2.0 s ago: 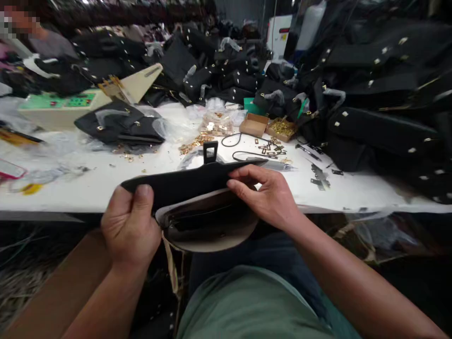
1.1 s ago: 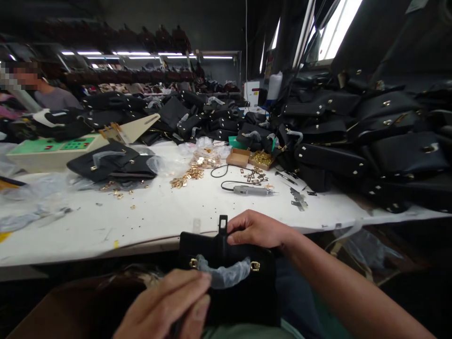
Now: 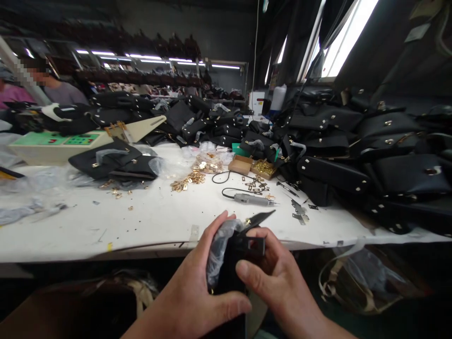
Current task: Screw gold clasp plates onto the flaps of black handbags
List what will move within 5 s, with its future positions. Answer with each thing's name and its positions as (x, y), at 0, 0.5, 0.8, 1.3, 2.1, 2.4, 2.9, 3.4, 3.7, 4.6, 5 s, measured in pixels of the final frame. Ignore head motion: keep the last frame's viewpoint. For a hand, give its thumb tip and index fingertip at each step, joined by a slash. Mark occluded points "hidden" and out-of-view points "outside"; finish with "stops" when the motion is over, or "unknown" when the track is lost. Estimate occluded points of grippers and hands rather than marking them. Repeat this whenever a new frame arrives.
black handbag with cream interior: (237, 268) (221, 295) (230, 264) (235, 250) (229, 245) (220, 262) (233, 266) (237, 266) (236, 262) (230, 269) (230, 270)
gold clasp plate: hidden hidden hidden hidden (180, 179) (221, 193) (237, 215) (237, 221) (238, 221) (233, 222) (235, 219)
left hand: (247, 299)/(223, 217) (229, 282)/(232, 236) (224, 246)/(226, 232) (226, 240)/(223, 244) (226, 242)/(227, 237) (224, 233)/(227, 232) (231, 232)/(232, 233) (235, 229)/(235, 233) (237, 227)/(236, 227) (234, 227)/(235, 226) (234, 222)/(235, 226)
right hand: (240, 265)/(244, 248) (233, 263)/(247, 268) (227, 227)/(242, 236) (203, 197)/(204, 196) (179, 178)/(180, 181) (222, 190)/(221, 194) (238, 211)/(236, 216) (239, 216)/(237, 220) (239, 213)/(237, 218) (236, 222)/(233, 223) (236, 220)/(234, 223)

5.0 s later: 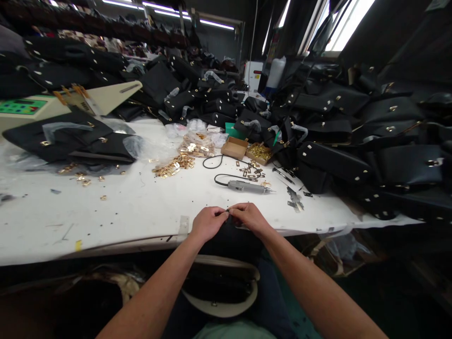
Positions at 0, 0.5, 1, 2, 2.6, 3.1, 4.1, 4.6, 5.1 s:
gold clasp plate: (228, 211) (229, 210) (230, 211) (221, 218) stops
left hand: (227, 213)/(229, 218) (227, 214)/(228, 219) (230, 214)/(232, 218) (217, 236)/(220, 229) (218, 233)/(223, 226) stops
right hand: (230, 212)/(228, 215) (233, 213)/(228, 214) (234, 212)/(228, 213) (225, 218)/(220, 219) (226, 214)/(222, 210) (224, 221)/(221, 214) stops

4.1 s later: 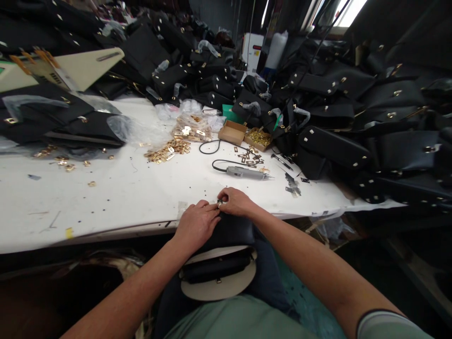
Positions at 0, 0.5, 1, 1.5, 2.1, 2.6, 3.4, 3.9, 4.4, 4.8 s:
black handbag with cream interior: (220, 252) (220, 252) (220, 250) (220, 249) (222, 251) (227, 231) (231, 224) (231, 226) (218, 244) (215, 244)
thin gold backing plate: hidden hidden hidden hidden hidden hidden (261, 159) (259, 157) (231, 195) (219, 195)
right hand: (221, 207)/(219, 200) (223, 207)/(220, 202) (223, 207)/(220, 201) (223, 207)/(219, 201) (221, 208)/(219, 198) (246, 184)/(245, 177) (263, 161)/(260, 160) (263, 161)/(262, 161) (232, 199)/(230, 193) (220, 196)/(219, 196)

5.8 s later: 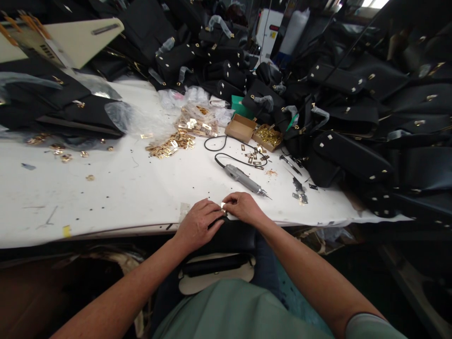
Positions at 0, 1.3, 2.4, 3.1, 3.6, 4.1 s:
black handbag with cream interior: (219, 252) (221, 254) (229, 246) (236, 239) stops
gray corded electric screwdriver: (244, 179) (244, 179) (244, 179) (286, 156) (301, 148) (298, 147)
right hand: (224, 207)/(222, 206) (227, 204)/(225, 204) (238, 191)/(235, 186) (284, 159)/(280, 156) (290, 142)/(287, 151) (287, 141)/(284, 150)

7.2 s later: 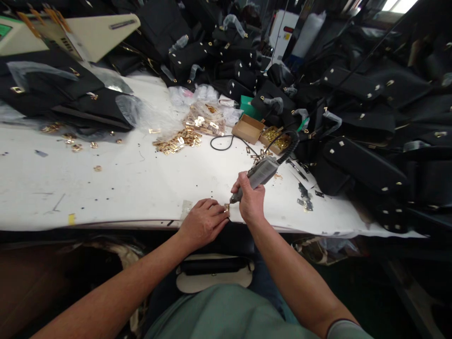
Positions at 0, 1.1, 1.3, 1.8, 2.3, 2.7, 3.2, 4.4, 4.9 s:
gray corded electric screwdriver: (254, 179) (236, 180) (242, 179) (256, 188) (257, 190) (256, 191) (261, 187) (241, 191) (242, 188)
right hand: (242, 174)/(240, 178) (218, 183)/(223, 188) (225, 182)/(227, 184) (241, 185)/(240, 191) (240, 188)/(239, 194) (240, 189)/(239, 194) (245, 182)/(243, 188) (223, 192)/(225, 198) (223, 194)/(222, 189)

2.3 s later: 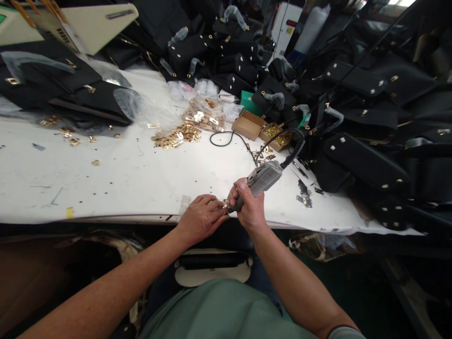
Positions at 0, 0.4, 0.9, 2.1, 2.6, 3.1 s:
gray corded electric screwdriver: (256, 185) (255, 186) (260, 182) (240, 186) (240, 183) (246, 174)
right hand: (239, 182)/(238, 189) (238, 184)/(237, 189) (243, 177)/(242, 183) (221, 187)/(224, 194) (221, 188)/(220, 184) (239, 180)/(242, 168)

